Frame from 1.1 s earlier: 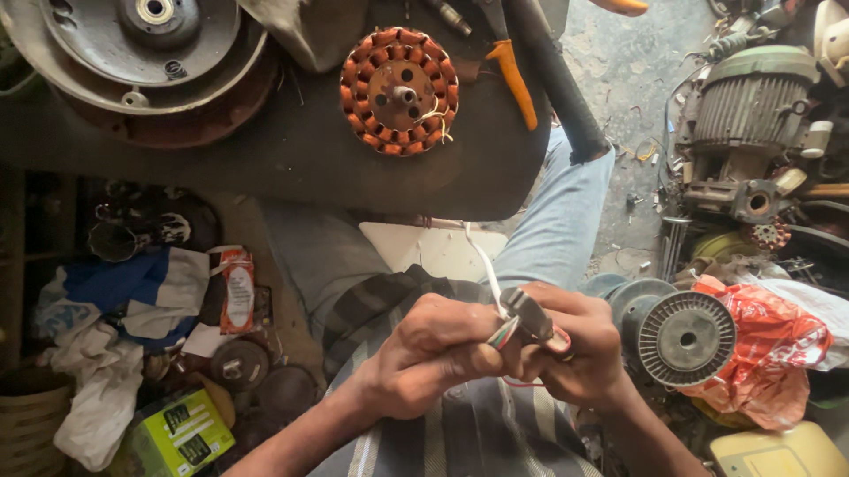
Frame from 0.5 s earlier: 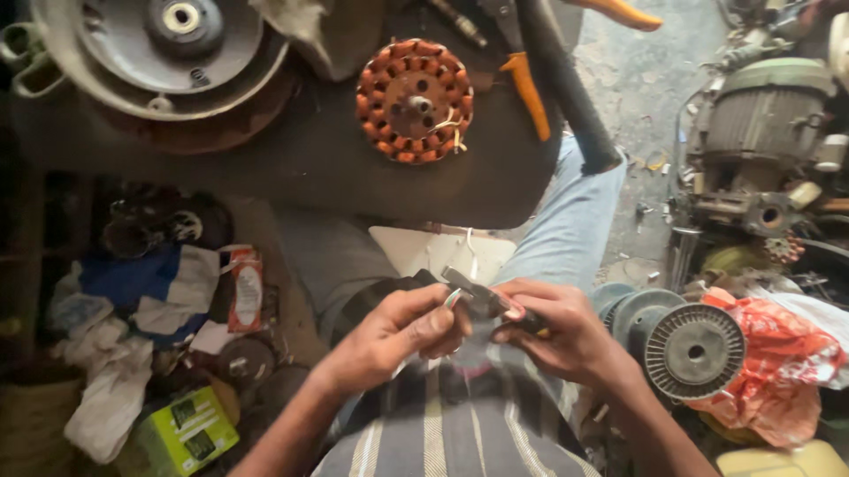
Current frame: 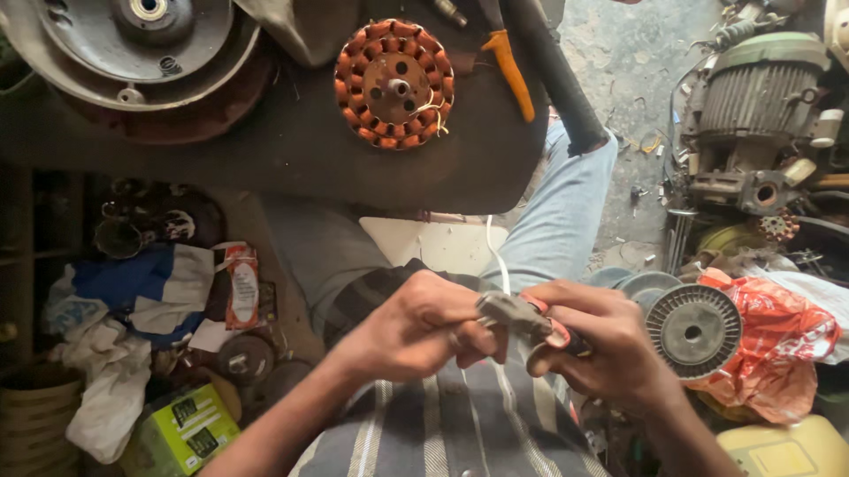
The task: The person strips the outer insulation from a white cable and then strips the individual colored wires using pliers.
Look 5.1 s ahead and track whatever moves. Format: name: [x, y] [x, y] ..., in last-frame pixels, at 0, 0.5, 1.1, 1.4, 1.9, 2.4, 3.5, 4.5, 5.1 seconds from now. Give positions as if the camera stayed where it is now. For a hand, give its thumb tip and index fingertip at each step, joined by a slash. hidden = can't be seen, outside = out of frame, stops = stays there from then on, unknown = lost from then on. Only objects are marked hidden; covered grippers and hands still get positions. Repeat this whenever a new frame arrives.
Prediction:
red-handled pliers: [531, 322] [533, 288] [586, 273] [529, 288] [529, 275] [517, 294] [569, 261] [525, 258] [553, 237]
white cable with colored wires: [501, 281] [505, 276] [502, 271] [489, 252] [475, 241] [477, 272] [469, 231] [488, 205] [489, 201]
left hand: [490, 336]/[488, 349] [502, 301]/[509, 311] [503, 308]/[514, 306] [483, 305]/[486, 287] [477, 293]/[484, 289] [474, 310]/[477, 306] [465, 254]/[497, 252] [495, 206]/[498, 210] [485, 209]/[493, 217]
right hand: [525, 368]/[533, 314] [544, 329]/[522, 333] [556, 310]/[555, 270] [554, 317]/[553, 277] [558, 299]/[562, 270] [567, 338]/[505, 342] [602, 268]/[553, 238] [538, 289]/[498, 277] [535, 277]/[537, 242]

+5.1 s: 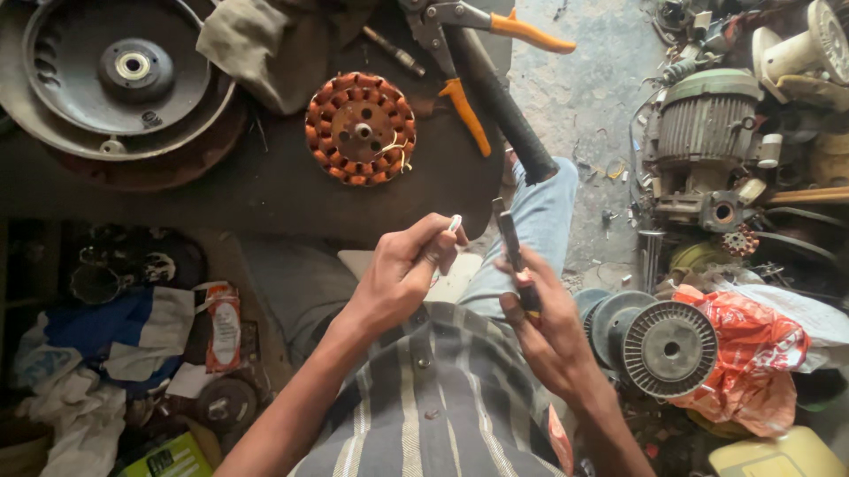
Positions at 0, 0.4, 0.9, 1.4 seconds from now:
red-handled pliers: [516, 258] [498, 260] [465, 271] [482, 270]
white cable with colored wires: [452, 229] [438, 244] [439, 283] [435, 269]
left hand: [448, 237]/[457, 244] [430, 257]/[450, 268] [439, 287]/[442, 297] [427, 276]/[441, 291]
right hand: [502, 297]/[502, 264] [512, 298]/[513, 258] [480, 312]/[480, 287] [490, 301]/[493, 272]

